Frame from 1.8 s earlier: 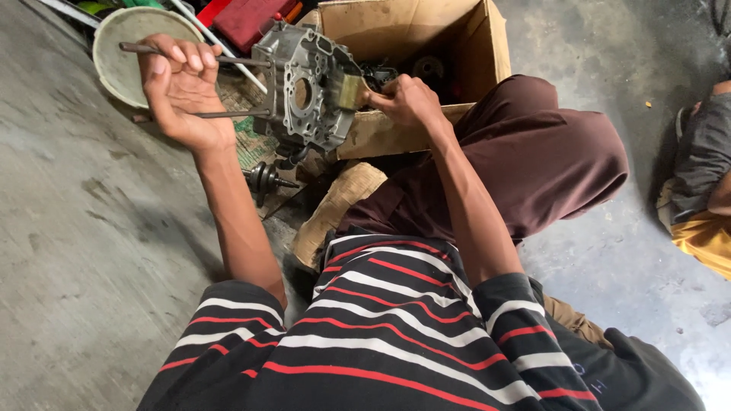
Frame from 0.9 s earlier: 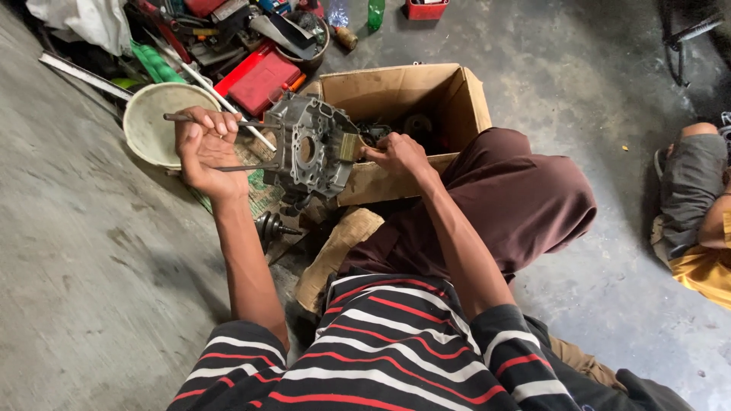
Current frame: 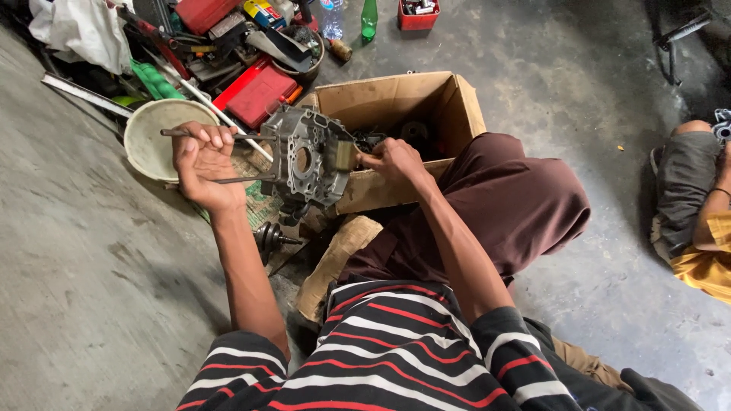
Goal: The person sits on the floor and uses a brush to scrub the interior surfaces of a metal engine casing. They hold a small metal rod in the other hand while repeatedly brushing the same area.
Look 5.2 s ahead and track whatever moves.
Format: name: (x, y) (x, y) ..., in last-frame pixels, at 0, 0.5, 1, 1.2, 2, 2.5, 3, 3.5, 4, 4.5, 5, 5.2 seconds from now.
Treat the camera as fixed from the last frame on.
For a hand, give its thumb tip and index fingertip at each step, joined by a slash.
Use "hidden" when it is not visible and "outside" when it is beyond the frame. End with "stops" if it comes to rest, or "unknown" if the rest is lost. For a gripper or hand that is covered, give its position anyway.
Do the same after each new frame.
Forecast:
wooden-handled paintbrush: (351, 156) (355, 164) (352, 160) (350, 157) (352, 159) (355, 168) (352, 154) (353, 157) (353, 150) (353, 156) (353, 180) (356, 167)
right hand: (358, 159)/(374, 170) (362, 164)/(383, 172) (358, 163)/(376, 171) (361, 157)/(379, 170) (361, 158)/(381, 170) (362, 169)/(387, 170) (359, 155)/(379, 171) (359, 157)/(382, 169) (362, 151)/(382, 167) (364, 155)/(382, 169) (361, 178)/(380, 172) (363, 170)/(383, 168)

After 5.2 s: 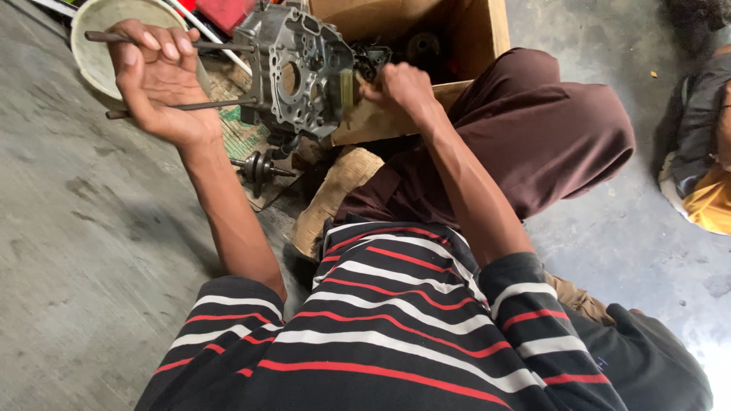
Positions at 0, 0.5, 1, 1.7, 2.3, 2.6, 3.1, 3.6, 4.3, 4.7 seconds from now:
wooden-handled paintbrush: (351, 88) (351, 63) (350, 78) (349, 83) (341, 67) (348, 74) (343, 67) (348, 68) (344, 70) (340, 83)
right hand: (359, 92)/(382, 89) (361, 66)/(388, 76) (359, 80)/(388, 86) (355, 84)/(379, 86) (351, 68)/(384, 89) (357, 73)/(382, 91) (351, 67)/(387, 85) (358, 68)/(379, 90) (356, 71)/(377, 92) (353, 84)/(378, 102)

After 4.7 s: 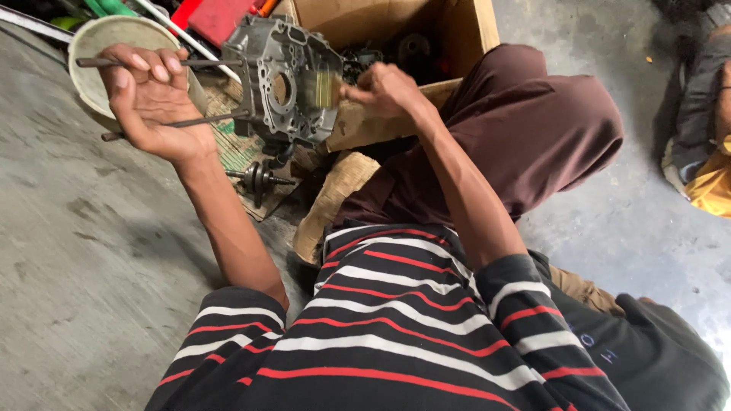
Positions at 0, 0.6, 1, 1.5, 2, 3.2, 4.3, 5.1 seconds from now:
wooden-handled paintbrush: (329, 89) (346, 87) (330, 96) (339, 111) (340, 119) (340, 122) (343, 94) (348, 104)
right hand: (342, 90)/(368, 106) (352, 89)/(381, 94) (341, 95)/(361, 103) (346, 108)/(369, 104) (351, 118)/(366, 109) (348, 121)/(364, 121) (379, 87)/(379, 91) (373, 99)/(384, 98)

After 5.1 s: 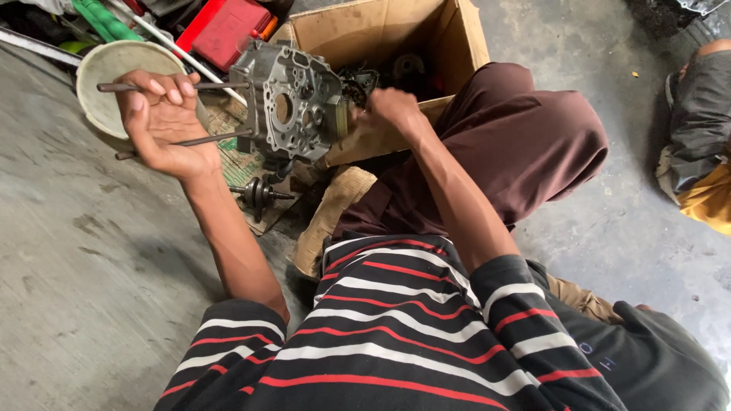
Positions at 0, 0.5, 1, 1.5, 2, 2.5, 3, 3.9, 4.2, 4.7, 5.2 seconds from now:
wooden-handled paintbrush: (344, 119) (341, 91) (335, 102) (331, 93) (341, 99) (321, 89) (324, 88) (324, 96) (324, 92) (322, 89) (318, 92)
right hand: (368, 113)/(378, 113) (346, 90)/(378, 105) (342, 101)/(369, 119) (340, 95)/(353, 111) (349, 98)/(375, 108) (333, 90)/(363, 112) (334, 92)/(372, 104) (335, 98)/(348, 114) (334, 94)/(347, 101) (335, 92)/(347, 108) (328, 99)/(350, 103)

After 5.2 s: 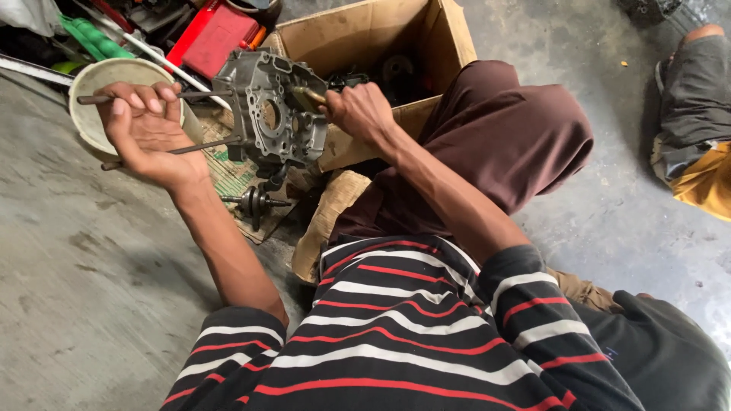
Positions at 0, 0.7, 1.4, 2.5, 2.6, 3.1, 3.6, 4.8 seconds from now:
wooden-handled paintbrush: (308, 98) (317, 89) (316, 91) (320, 98) (319, 97) (322, 92) (319, 96) (322, 107)
left hand: (122, 105)/(141, 111) (124, 108)/(141, 114) (140, 111)/(159, 114) (149, 105)/(163, 110) (140, 106)/(157, 108) (143, 110)/(162, 111) (134, 105)/(151, 110) (142, 105)/(158, 110)
right hand: (319, 104)/(341, 107) (328, 88)/(346, 104) (325, 89)/(342, 104) (330, 92)/(342, 120) (327, 101)/(338, 103) (362, 91)/(345, 81) (332, 98)/(357, 113) (334, 117)/(355, 116)

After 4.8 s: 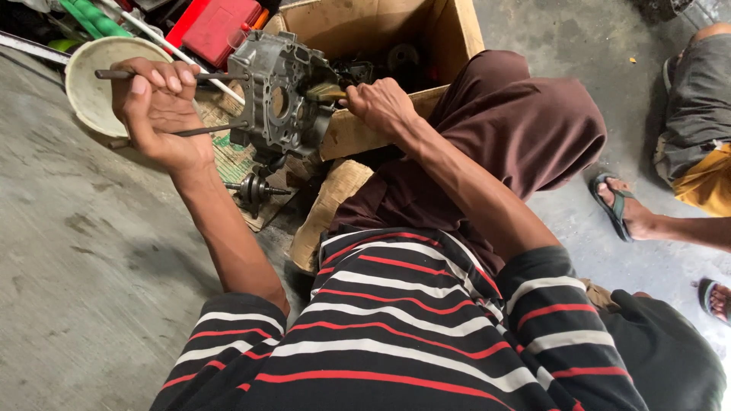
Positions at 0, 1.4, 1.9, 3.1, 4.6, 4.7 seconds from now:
left hand: (144, 83)/(161, 88) (129, 90)/(149, 96) (122, 88)/(142, 94) stops
right hand: (340, 104)/(361, 103) (357, 83)/(342, 73) (346, 79)/(347, 64) (367, 95)/(343, 74) (351, 104)/(336, 96) (355, 101)/(347, 86)

